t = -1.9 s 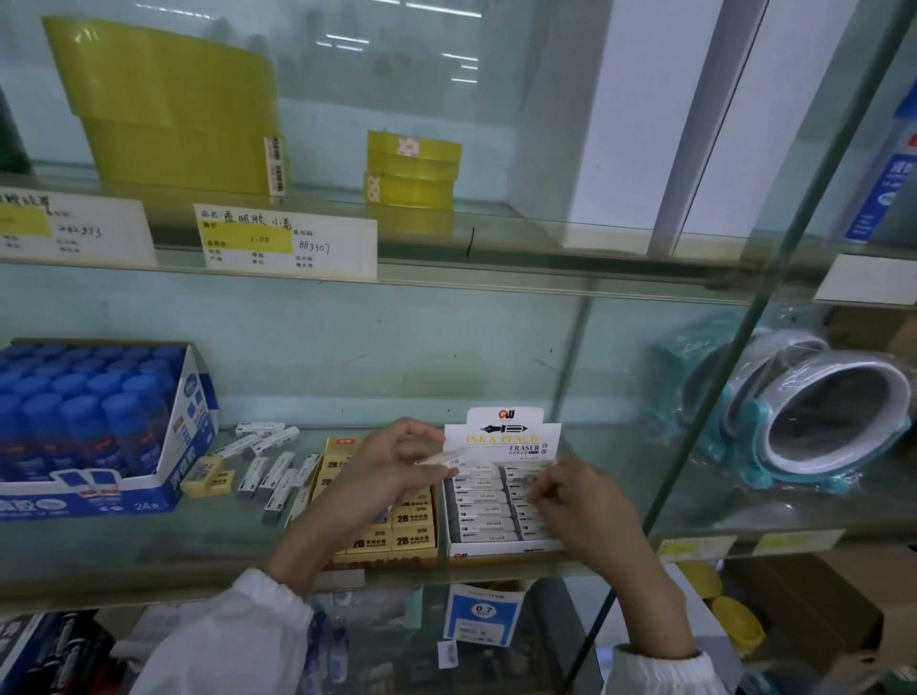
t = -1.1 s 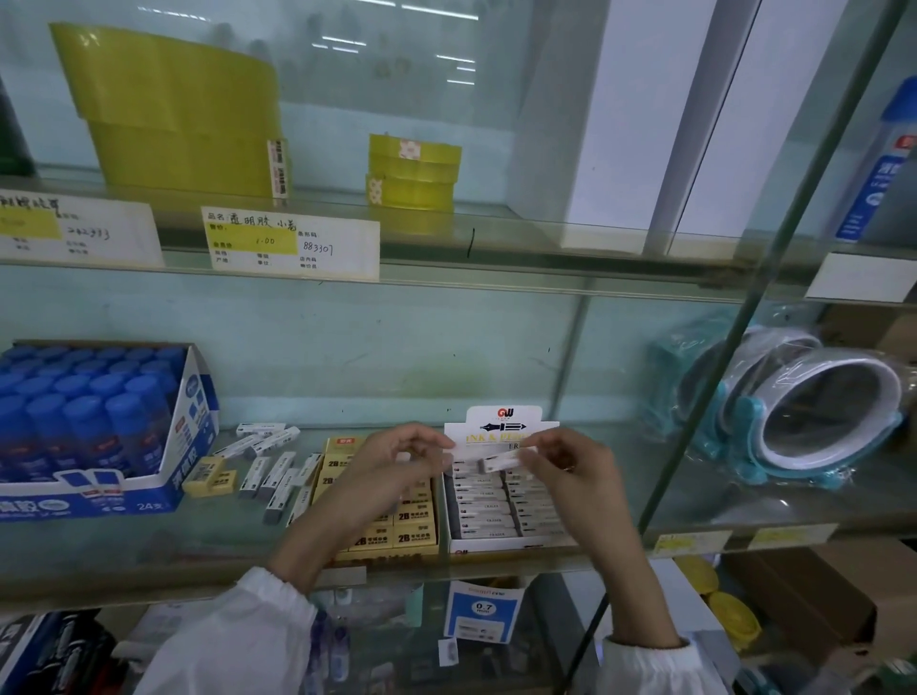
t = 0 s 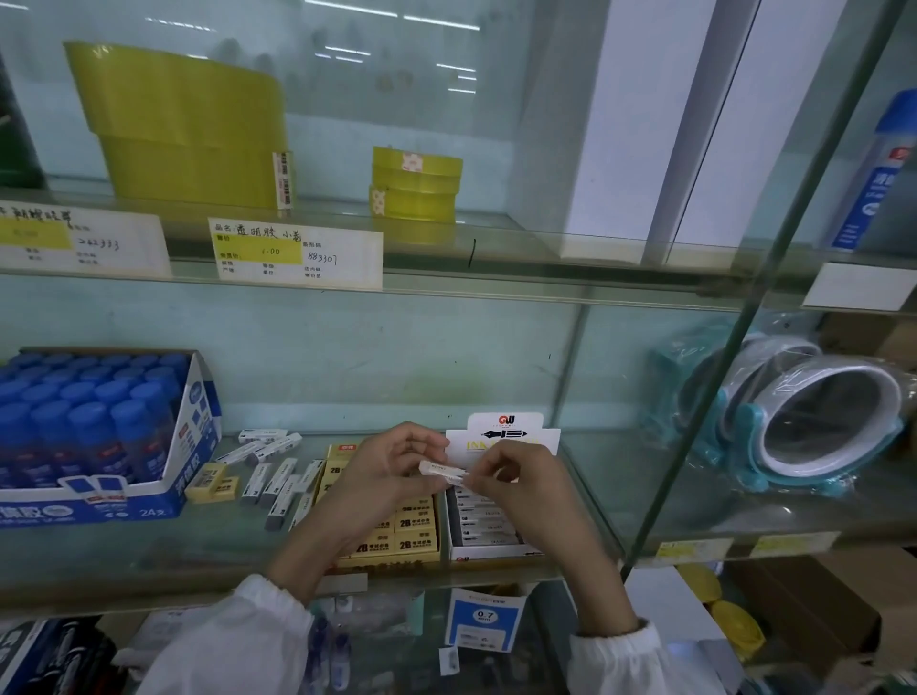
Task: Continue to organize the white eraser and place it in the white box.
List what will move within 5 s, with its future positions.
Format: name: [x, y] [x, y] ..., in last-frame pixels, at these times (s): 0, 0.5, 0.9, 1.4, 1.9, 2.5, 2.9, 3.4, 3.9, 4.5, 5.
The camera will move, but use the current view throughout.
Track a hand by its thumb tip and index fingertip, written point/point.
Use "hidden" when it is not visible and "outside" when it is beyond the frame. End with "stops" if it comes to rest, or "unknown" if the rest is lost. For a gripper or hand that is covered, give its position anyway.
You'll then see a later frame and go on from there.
white sleeved eraser: [444, 471] [457, 477] [520, 456] [527, 479] [528, 483] hidden hidden hidden hidden hidden hidden
bunch of white erasers: [284, 484] [284, 484] [284, 484] [284, 484] [284, 484] [284, 484] [284, 484] [277, 471] [281, 455] [232, 428] hidden
left hand: [445, 490]/[445, 450] [437, 481]/[433, 439] [440, 483]/[440, 451] [435, 471]/[442, 456] [433, 466]/[442, 457] [404, 436]/[417, 426] [279, 503]/[286, 462] [281, 498]/[289, 454] [282, 457]/[282, 453] [235, 425]/[233, 410] [238, 441]/[245, 460]
right hand: [464, 475]/[471, 480] [473, 497]/[445, 455] [507, 467]/[510, 448] [540, 455]/[535, 451] [551, 472]/[550, 475] [509, 456]/[507, 453] [326, 462]/[310, 436] [296, 494]/[290, 460] [336, 403]/[327, 409] [280, 538]/[279, 490] [304, 425]/[296, 425]

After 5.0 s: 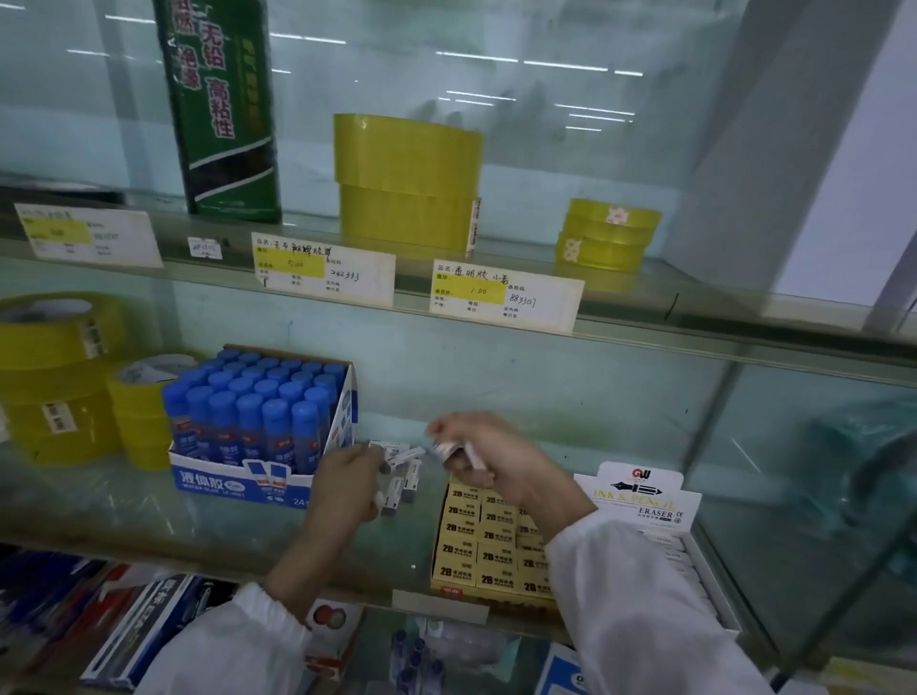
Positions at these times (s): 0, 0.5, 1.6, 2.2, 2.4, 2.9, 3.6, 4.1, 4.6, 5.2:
bunch of white erasers: hidden hidden [402, 475] [490, 485] [484, 499] [517, 480] [526, 495] stops
white sleeved eraser: hidden hidden hidden hidden hidden [649, 544] [629, 571] [648, 529] [615, 534] [620, 534]
left hand: [379, 450]/[384, 469] [422, 499]/[405, 481] [425, 452]/[422, 464] [485, 430]/[519, 457] [489, 432]/[512, 452] [521, 445]/[540, 453] [544, 462]/[559, 471] stops
right hand: [440, 445]/[433, 444] [432, 447]/[409, 449] [561, 473]/[533, 460] [475, 433]/[478, 419] [485, 425]/[480, 416] [651, 527]/[656, 508] [627, 579]/[608, 549] [647, 537]/[659, 509] [617, 528]/[617, 522] [611, 529]/[629, 531]

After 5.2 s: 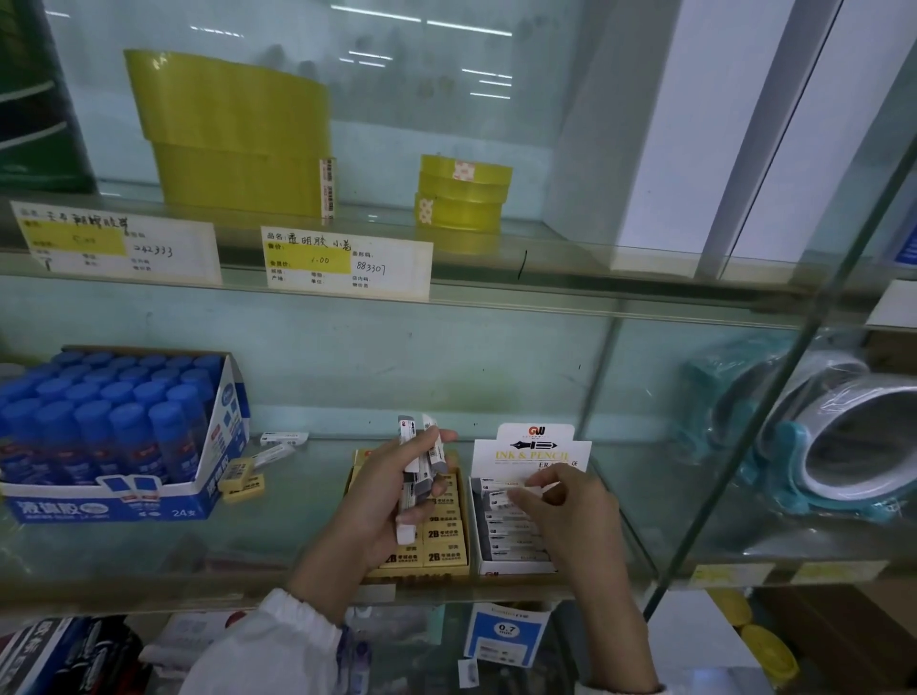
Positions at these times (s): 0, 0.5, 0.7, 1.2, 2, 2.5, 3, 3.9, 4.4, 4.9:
bunch of white erasers: [415, 470] [416, 471] [416, 472] [416, 471] [417, 472] [423, 479] [433, 488] stops
white sleeved eraser: [517, 492] [509, 512] [509, 512] hidden hidden hidden hidden hidden hidden hidden
white sleeved eraser: [434, 443] [434, 442] [435, 444] [436, 443] [440, 442] [497, 471] [509, 503] hidden hidden hidden
white sleeved eraser: hidden hidden hidden hidden hidden [420, 448] [450, 455] [481, 471] [509, 490] [517, 476]
left hand: [440, 435]/[459, 442] [441, 434]/[460, 441] [441, 435]/[460, 442] [440, 435]/[460, 440] [448, 436]/[461, 436] [464, 452]/[472, 444] [465, 467]/[474, 445] [474, 494]/[480, 465] [454, 463]/[457, 428] [454, 451]/[464, 439]
right hand: [510, 488]/[525, 487] [529, 530]/[525, 533] [530, 536]/[520, 536] [499, 497]/[509, 488] [508, 526]/[499, 528] [498, 454]/[493, 452] [510, 483]/[523, 487] [500, 470]/[504, 455] [514, 497]/[506, 480] [519, 464]/[524, 483]

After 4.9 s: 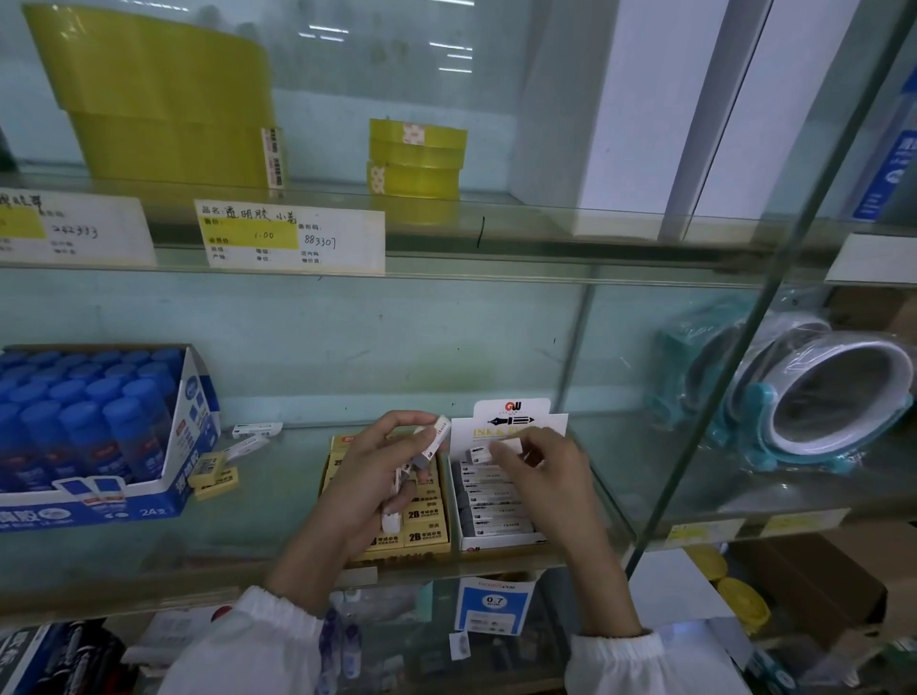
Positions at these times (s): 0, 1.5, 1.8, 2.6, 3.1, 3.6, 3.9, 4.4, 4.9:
bunch of white erasers: [413, 467] [415, 470] [403, 475] [392, 518] hidden hidden hidden hidden hidden
white sleeved eraser: hidden [466, 465] [483, 452] hidden hidden hidden hidden hidden hidden
white sleeved eraser: hidden [426, 454] [417, 440] [456, 445] [495, 440] [494, 456] hidden hidden hidden
white sleeved eraser: hidden hidden hidden hidden [402, 493] [425, 482] [439, 474] [422, 448] [533, 461]
left hand: [430, 431]/[440, 419] [458, 470]/[455, 436] [418, 447]/[439, 414] [451, 461]/[454, 442] [421, 450]/[432, 438] [408, 487]/[428, 440] [432, 473]/[433, 430] [416, 445]/[409, 407] [438, 469]/[442, 437]
right hand: [496, 440]/[502, 458] [475, 445]/[467, 453] [501, 442]/[496, 442] [474, 427]/[462, 432] [507, 439]/[505, 437] [521, 441]/[518, 447] [516, 448]/[511, 469] [425, 461]/[431, 450] [554, 444]/[542, 435]

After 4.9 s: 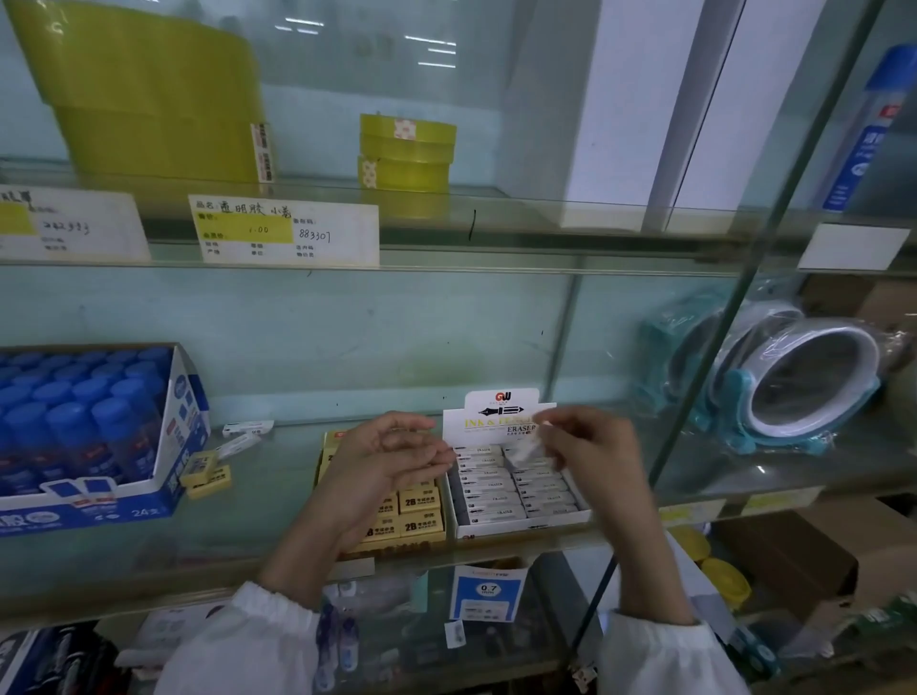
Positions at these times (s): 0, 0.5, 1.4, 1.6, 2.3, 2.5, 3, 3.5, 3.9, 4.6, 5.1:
white sleeved eraser: [524, 450] [546, 482] hidden hidden hidden hidden hidden hidden hidden hidden hidden
white sleeved eraser: [236, 446] [236, 446] [236, 446] [253, 433] [317, 387] [412, 400] [508, 429] [526, 438] [544, 467] [534, 478] hidden
white sleeved eraser: [248, 428] [248, 428] [248, 428] [262, 423] [317, 404] [399, 389] [436, 435] [438, 432] [453, 426] [462, 446] [472, 444]
left hand: [431, 460]/[435, 429] [431, 456]/[437, 433] [364, 409]/[366, 394] [246, 426]/[249, 412] [324, 391]/[316, 360] [419, 401]/[420, 389] [448, 433]/[451, 421] [446, 421]/[448, 411] [448, 421]/[459, 392] [459, 435]/[463, 428] [463, 448]/[472, 429]
right hand: [544, 432]/[533, 424] [571, 456]/[562, 461] [480, 441]/[468, 447] [439, 434]/[427, 439] [504, 427]/[495, 435] [465, 430]/[474, 405] [505, 433]/[500, 427] [521, 426]/[521, 424] [545, 480]/[522, 464] [532, 468]/[520, 467] [540, 470]/[520, 464]

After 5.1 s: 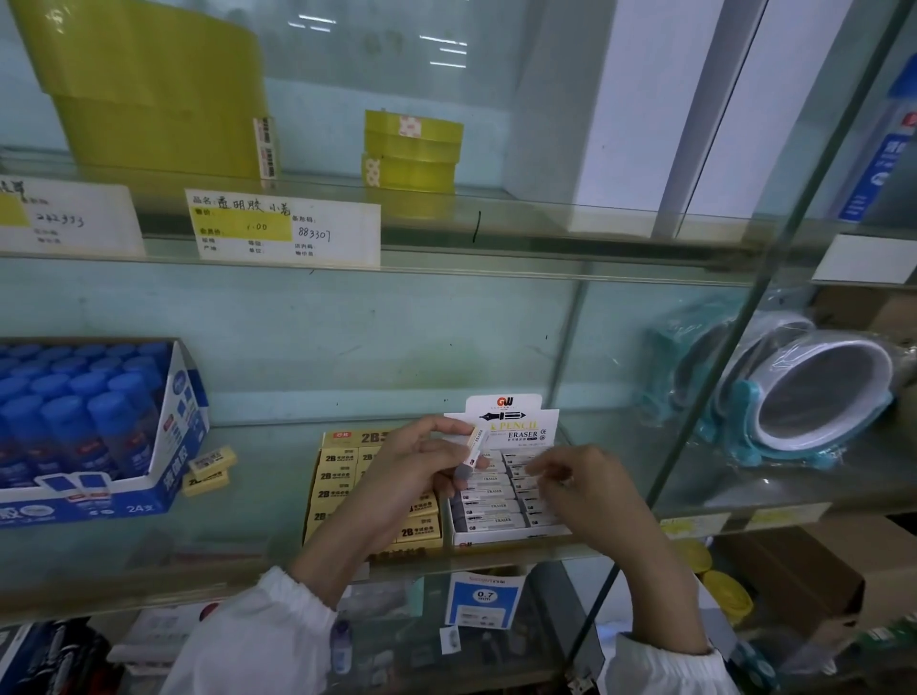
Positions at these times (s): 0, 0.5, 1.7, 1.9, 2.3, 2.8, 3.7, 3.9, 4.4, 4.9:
white sleeved eraser: [471, 450] [508, 470] hidden hidden hidden hidden hidden hidden hidden hidden
yellow 2B eraser: [212, 461] [212, 461] [212, 461] [212, 461] [289, 451] [396, 437] [430, 458] [429, 468] [416, 476] [413, 486]
yellow 2B eraser: [206, 481] [206, 481] [206, 481] [235, 473] [295, 454] [376, 430] [393, 437] [384, 425] [373, 428] [399, 446]
left hand: [463, 453]/[472, 434] [475, 473]/[484, 451] [436, 429]/[451, 412] [321, 418]/[337, 397] [223, 453]/[239, 442] [403, 441]/[389, 425] [389, 428]/[402, 409] [376, 428]/[384, 416] [360, 412]/[373, 420] [401, 458]/[403, 414]
right hand: [540, 477]/[520, 471] [514, 448]/[511, 443] [512, 448]/[505, 426] [476, 444]/[462, 428] [427, 446]/[410, 444] [430, 471]/[407, 452] [436, 452]/[428, 449] [432, 454]/[427, 452] [419, 465]/[403, 466] [445, 444]/[430, 438]

